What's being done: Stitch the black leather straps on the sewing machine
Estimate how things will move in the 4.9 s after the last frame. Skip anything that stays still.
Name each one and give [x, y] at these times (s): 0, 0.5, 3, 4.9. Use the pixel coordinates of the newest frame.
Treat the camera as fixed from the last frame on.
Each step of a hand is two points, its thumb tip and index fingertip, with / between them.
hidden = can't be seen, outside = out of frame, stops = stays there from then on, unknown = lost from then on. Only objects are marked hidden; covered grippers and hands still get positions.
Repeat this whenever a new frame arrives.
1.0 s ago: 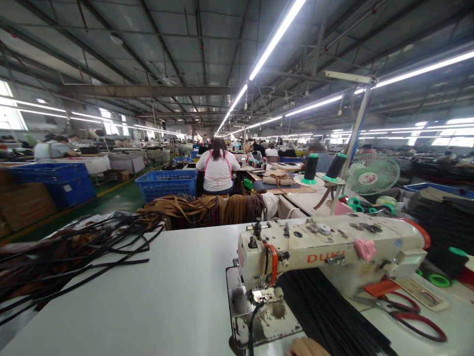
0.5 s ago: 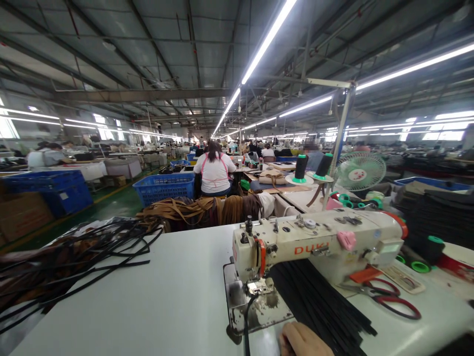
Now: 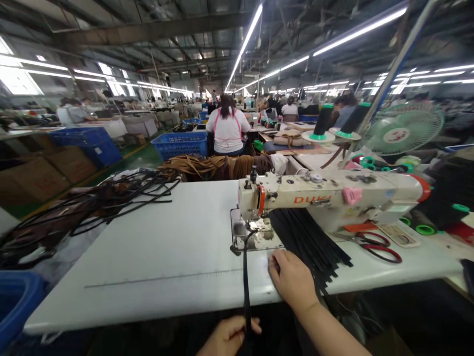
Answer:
black leather strap: [246, 282] [237, 269] [222, 257] [218, 244]
pink thread snips: [276, 263] [275, 263] hidden [252, 240]
left hand: [256, 336]/[262, 338] [252, 276]/[237, 235] [240, 225]/[236, 224] [208, 213]/[212, 217]

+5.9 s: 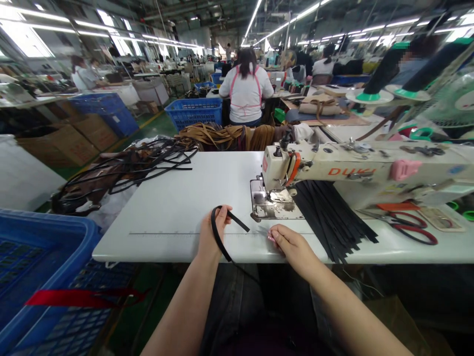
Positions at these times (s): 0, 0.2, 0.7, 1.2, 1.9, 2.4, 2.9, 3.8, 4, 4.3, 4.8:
black leather strap: [216, 229] [220, 232] [230, 234] [235, 233] [227, 235] [229, 240] [230, 242] [229, 243] [228, 243] [235, 235] [246, 233]
pink thread snips: [268, 235] [264, 229] [263, 226] [260, 231] [271, 235] [269, 238] [278, 244] [284, 253] [288, 253] [295, 252] [295, 248]
left hand: [227, 205]/[231, 209] [233, 207]/[237, 210] [243, 208]/[245, 212] [247, 210]/[248, 214] [244, 211]/[247, 217] [247, 212]/[249, 219] [249, 214]/[250, 222] [250, 216]/[250, 227] [248, 215]/[252, 222] [254, 209]/[256, 213] [261, 211]/[262, 215]
right hand: [271, 229]/[273, 242] [265, 230]/[269, 241] [261, 226]/[263, 237] [264, 232]/[264, 238] [269, 234]/[272, 243] [269, 239]/[271, 242] [273, 242]/[280, 252] [263, 253]/[264, 251] [264, 253]/[264, 241] [273, 251]/[268, 237] [272, 248]/[272, 241]

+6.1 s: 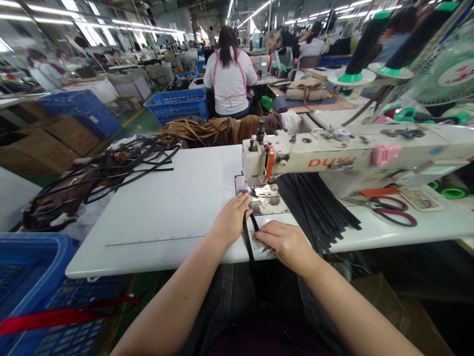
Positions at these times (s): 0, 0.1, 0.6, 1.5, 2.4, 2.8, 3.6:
black leather strap: [246, 229] [243, 227] [244, 220] [245, 225] [246, 208] stops
pink thread snips: [268, 248] [266, 244] [263, 232] [264, 242] [261, 223] [259, 221] [258, 220]
left hand: [250, 209]/[250, 197] [245, 207]/[242, 194] [245, 197]/[235, 183] [244, 205]/[241, 192] [247, 189]/[248, 182] [245, 188]/[246, 180] [246, 188]/[247, 178]
right hand: [261, 236]/[255, 236] [259, 234]/[253, 234] [258, 224]/[254, 223] [256, 228]/[253, 227] [261, 213]/[253, 206] [260, 210]/[253, 204] [259, 210]/[253, 201]

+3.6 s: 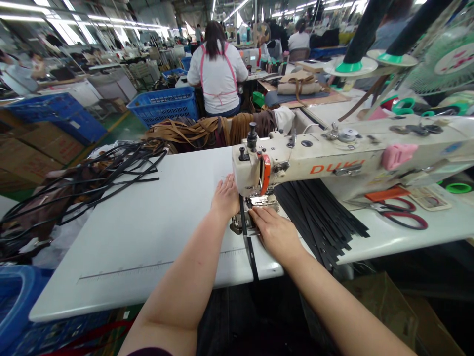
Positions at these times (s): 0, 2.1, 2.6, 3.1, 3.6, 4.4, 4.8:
black leather strap: [242, 214] [238, 213] [239, 220] [240, 222] [240, 225] [241, 229] [241, 229]
pink thread snips: [256, 232] [260, 227] [260, 228] [260, 228] [261, 227] [271, 210] [264, 205]
right hand: [256, 221]/[249, 210] [262, 225]/[255, 207] [263, 225]/[255, 207] [263, 224]/[256, 208] [263, 224]/[256, 208] [267, 210]/[266, 206] [261, 207]/[268, 209]

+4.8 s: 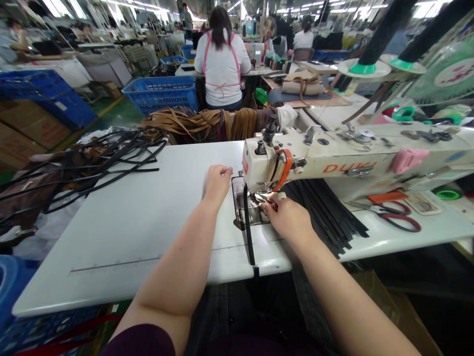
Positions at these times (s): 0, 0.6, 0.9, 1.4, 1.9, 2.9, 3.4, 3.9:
pink thread snips: [269, 203] [268, 203] [268, 202] [269, 202] [271, 201] [288, 208] [335, 199] [355, 186]
left hand: [229, 168]/[230, 174] [221, 166]/[221, 164] [220, 168]/[214, 161] [199, 182]/[196, 185] [150, 306]/[186, 286] unknown
right hand: [265, 204]/[271, 207] [264, 204]/[268, 206] [265, 203]/[270, 205] [264, 202]/[271, 205] [267, 203]/[272, 204] [283, 206]/[286, 207] [331, 199]/[333, 196] [393, 194]/[390, 196]

